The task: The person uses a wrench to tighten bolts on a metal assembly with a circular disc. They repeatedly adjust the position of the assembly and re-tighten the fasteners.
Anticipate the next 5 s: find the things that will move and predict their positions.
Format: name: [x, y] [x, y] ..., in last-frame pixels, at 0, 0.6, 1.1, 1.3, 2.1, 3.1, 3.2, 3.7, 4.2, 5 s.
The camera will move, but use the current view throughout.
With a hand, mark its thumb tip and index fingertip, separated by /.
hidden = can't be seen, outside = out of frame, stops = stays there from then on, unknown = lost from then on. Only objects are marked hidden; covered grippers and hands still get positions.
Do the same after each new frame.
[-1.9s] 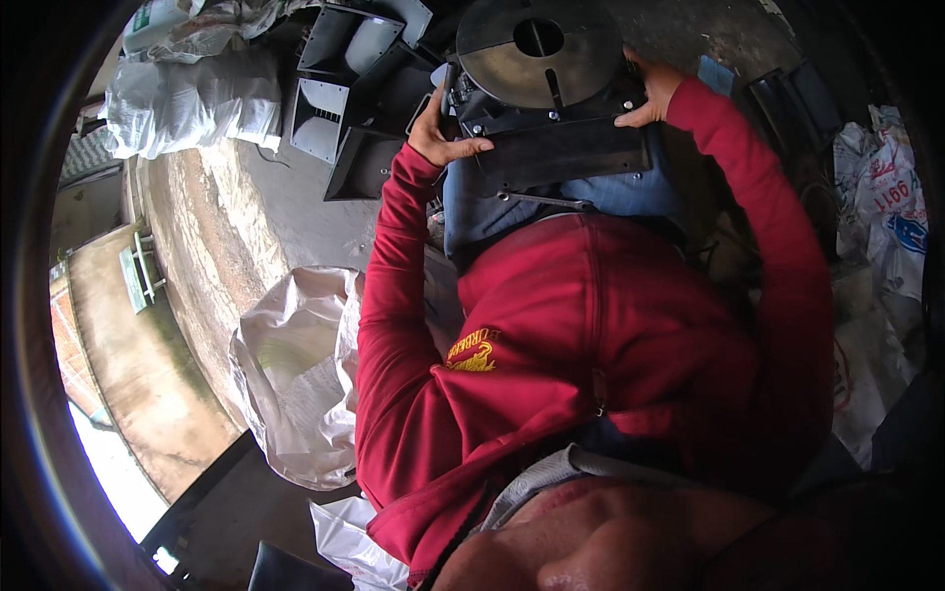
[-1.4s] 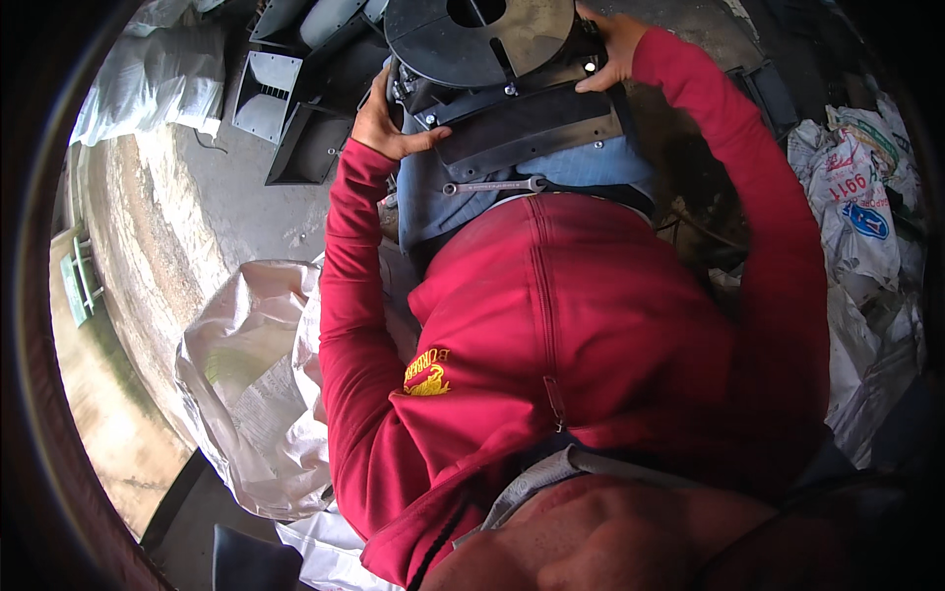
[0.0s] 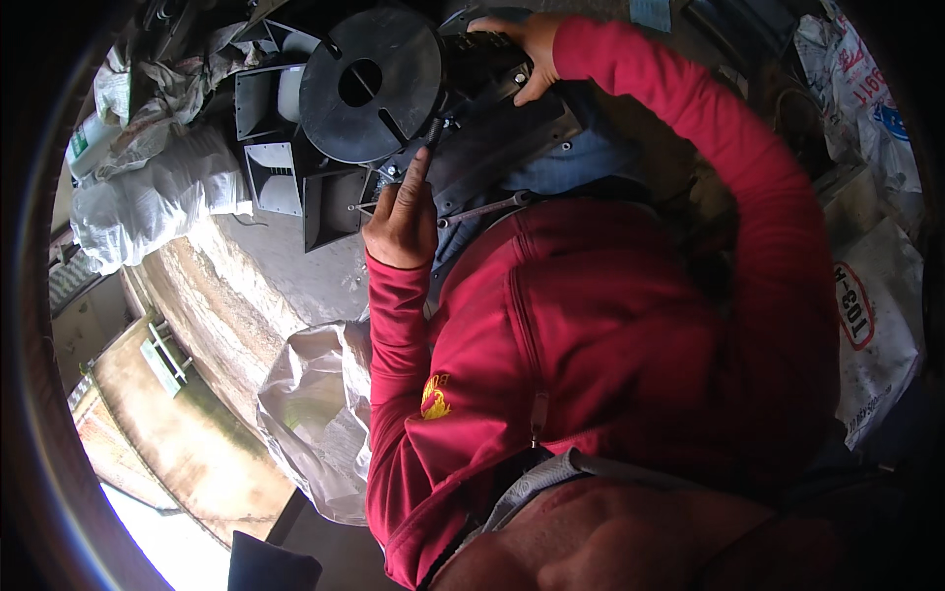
black metal assembly with circular disc: [431, 106] [415, 109] [412, 108] stops
dark socket wrench: [431, 140] [432, 140] [431, 128] [419, 133] [452, 151] [432, 124] [426, 133] [413, 166] [430, 124] [434, 131]

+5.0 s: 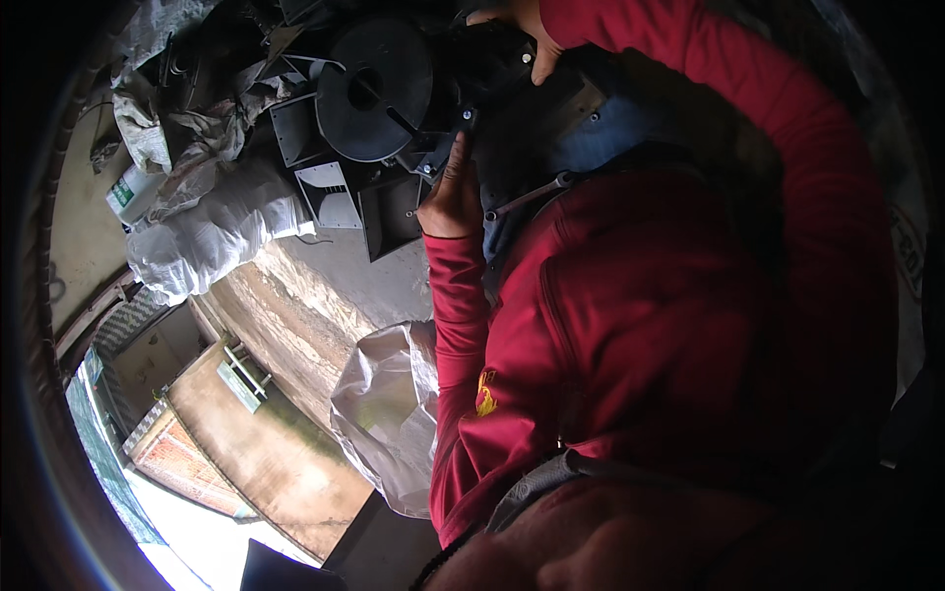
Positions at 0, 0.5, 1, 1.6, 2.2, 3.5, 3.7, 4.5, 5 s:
black metal assembly with circular disc: [434, 102] [438, 101] [441, 101] [459, 97] [453, 97] [440, 107] stops
dark socket wrench: [462, 126] [466, 123] [448, 138] [432, 159] [424, 162] [458, 126] [446, 160] [452, 140] [469, 123]
left hand: [459, 168]/[456, 135] [465, 167]/[454, 134] [457, 180]/[432, 152] [467, 172]/[390, 123] [463, 168]/[389, 137] [457, 173]/[446, 137] [453, 194]/[435, 167] [455, 182]/[446, 152] [463, 173]/[451, 143]
right hand: [543, 79]/[469, 19] [543, 79]/[472, 21] [551, 76]/[477, 16] [557, 71]/[484, 5] [545, 71]/[471, 19] stops

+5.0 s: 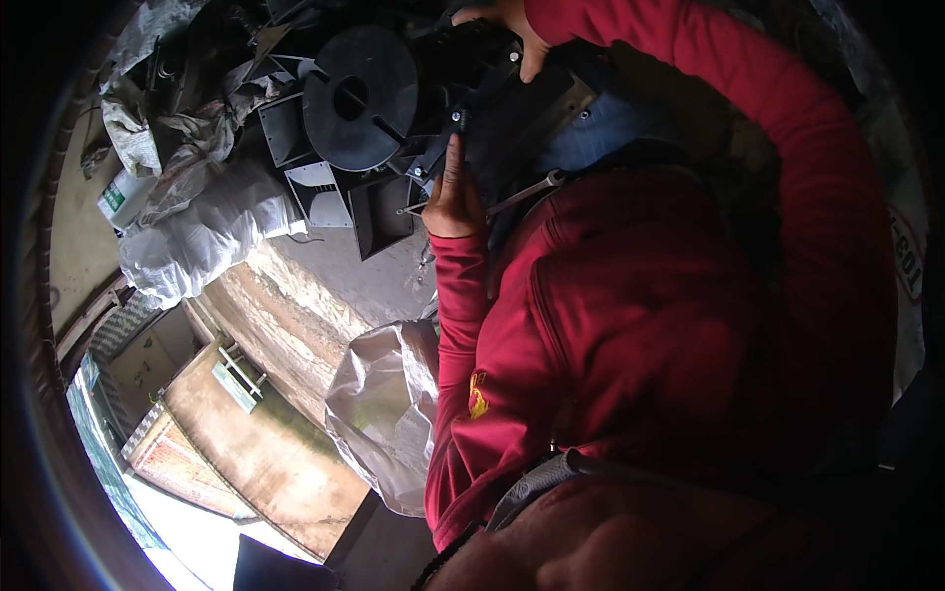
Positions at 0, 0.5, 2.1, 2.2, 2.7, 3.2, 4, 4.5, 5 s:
black metal assembly with circular disc: [424, 106] [429, 104] [435, 109] [435, 109] [435, 109] [439, 105] [434, 65] [449, 103] [433, 122]
dark socket wrench: [458, 127] [431, 135] [598, 112] [601, 112] [479, 163] [503, 240] stops
small silver bolt: hidden hidden hidden hidden [564, 130] hidden hidden hidden [585, 126]
left hand: [453, 176]/[440, 147] [447, 176]/[429, 143] [584, 126]/[583, 117] [584, 125]/[580, 114] [494, 168]/[487, 152] [405, 193]/[409, 180] [430, 89]/[436, 91] [451, 127]/[466, 136] [457, 231]/[446, 219]
right hand: [533, 79]/[461, 26] [538, 78]/[466, 27] [607, 51]/[594, 64] [609, 52]/[597, 67] [534, 94]/[514, 114] [492, 90]/[504, 109] outside [379, 9]/[394, 9] [548, 73]/[530, 115]

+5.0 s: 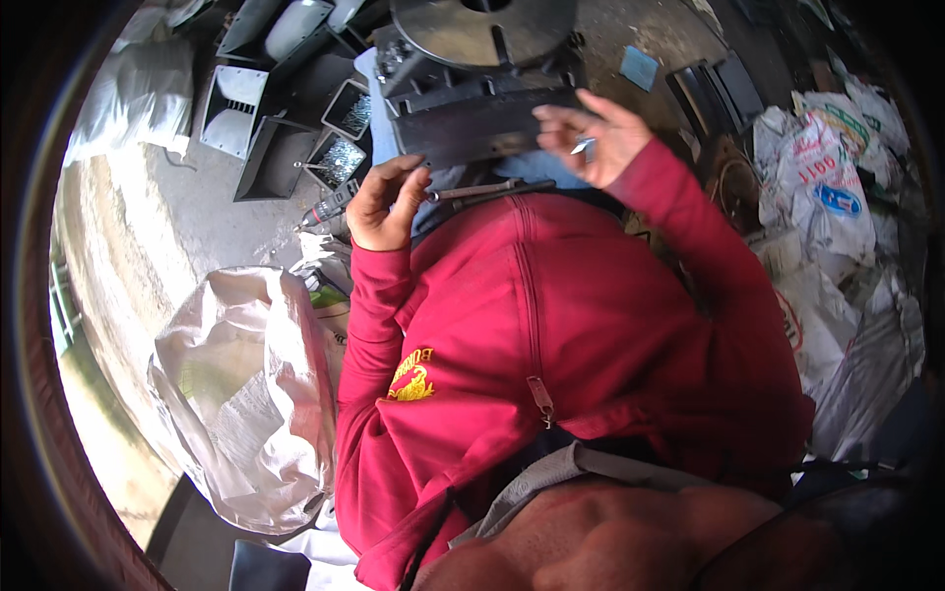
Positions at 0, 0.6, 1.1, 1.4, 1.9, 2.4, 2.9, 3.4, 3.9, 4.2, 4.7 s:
small silver bolt: hidden hidden hidden [438, 144] [391, 140] [386, 141] [359, 131] hidden hidden hidden hidden
small silver bolt: [582, 146] [481, 176] [491, 175] [484, 167] [466, 164] hidden hidden hidden hidden hidden hidden
left hand: [423, 176]/[416, 160] [465, 176]/[468, 153] [436, 161]/[433, 145] [433, 157]/[425, 140] [394, 149]/[391, 139] [388, 147]/[382, 138] [362, 140]/[351, 124] [399, 127]/[393, 113] [398, 128]/[397, 112] [400, 128]/[390, 111] [401, 126]/[388, 113]
right hand: [585, 93]/[539, 115] [472, 118]/[430, 150] [455, 152]/[437, 155] [451, 145]/[442, 153] [426, 119]/[424, 127] [430, 107]/[415, 123] [429, 111]/[439, 127] [426, 114]/[436, 124] [427, 117]/[434, 130] [430, 111]/[431, 132] [433, 109]/[434, 137]

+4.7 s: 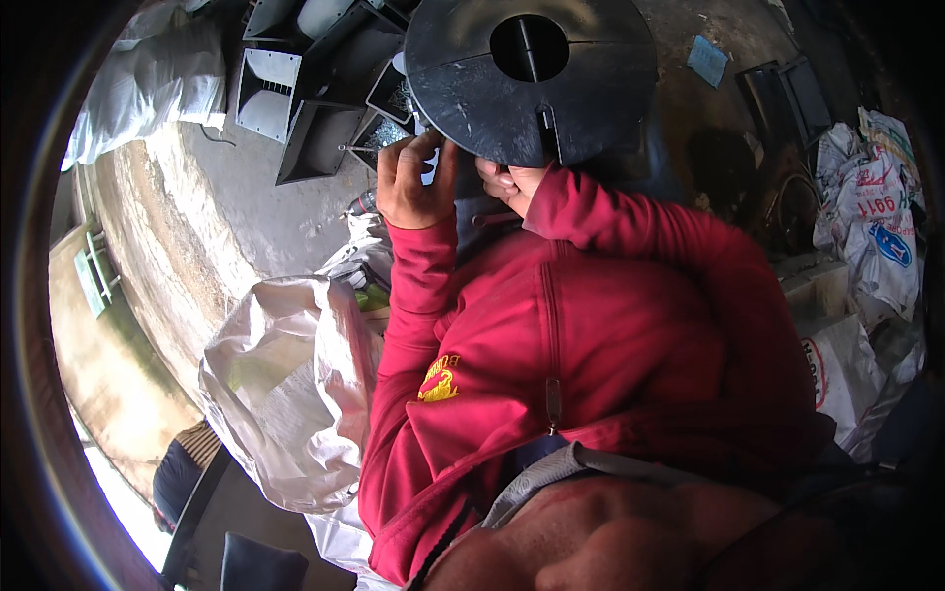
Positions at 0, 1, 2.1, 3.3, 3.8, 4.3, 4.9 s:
black metal assembly with circular disc: [532, 92] [537, 67] [535, 56] [511, 64] [513, 55] stops
left hand: [448, 147]/[434, 136] [468, 135]/[454, 119] [468, 138]/[453, 126] [465, 133]/[450, 125] [469, 129]/[457, 118] [464, 133]/[453, 121] [459, 131]/[452, 115]
right hand: [485, 130]/[485, 160] [488, 113]/[508, 136] [492, 110]/[509, 133] [482, 116]/[511, 140] [487, 111]/[517, 137] stops

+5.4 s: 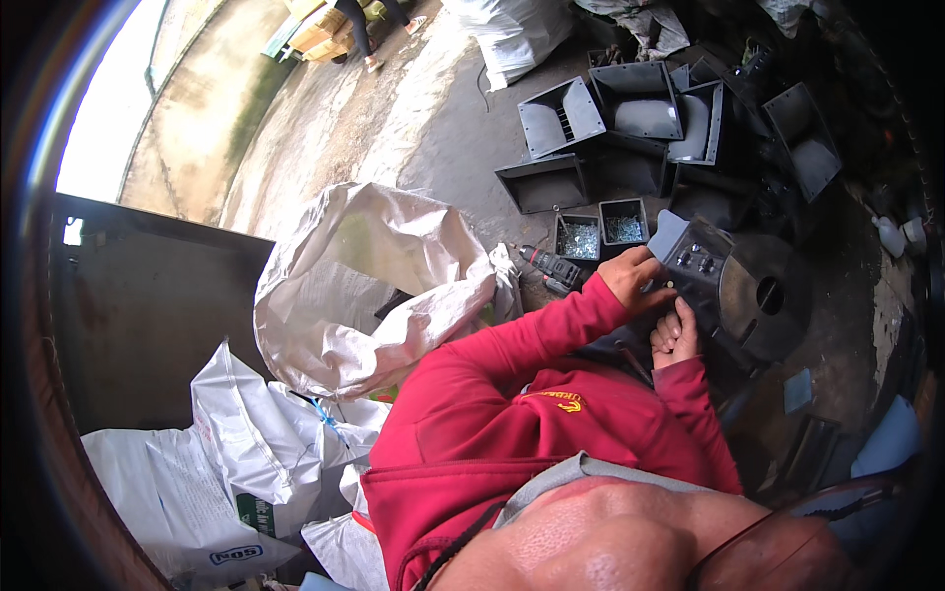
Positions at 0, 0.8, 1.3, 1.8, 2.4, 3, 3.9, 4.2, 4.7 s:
black metal assembly with circular disc: [735, 288] [732, 318] [733, 307] stops
silver combination wrench: hidden [642, 362] [590, 363] [607, 373] [657, 338] [627, 298] [637, 327] [664, 326] [658, 334]
left hand: [666, 290]/[659, 279] [642, 337]/[661, 331] [592, 367]/[597, 369] [616, 389]/[618, 386] [675, 322]/[671, 348] [646, 292]/[634, 311] [654, 313]/[644, 331] [670, 300]/[667, 320] [666, 306]/[665, 326]
right hand: [683, 297]/[683, 325] [683, 298]/[683, 325] [682, 304]/[682, 330] [681, 302]/[680, 329] [694, 305]/[662, 315] [690, 307]/[665, 309] [686, 310]/[659, 303] [690, 305]/[662, 305] [688, 307]/[662, 312]

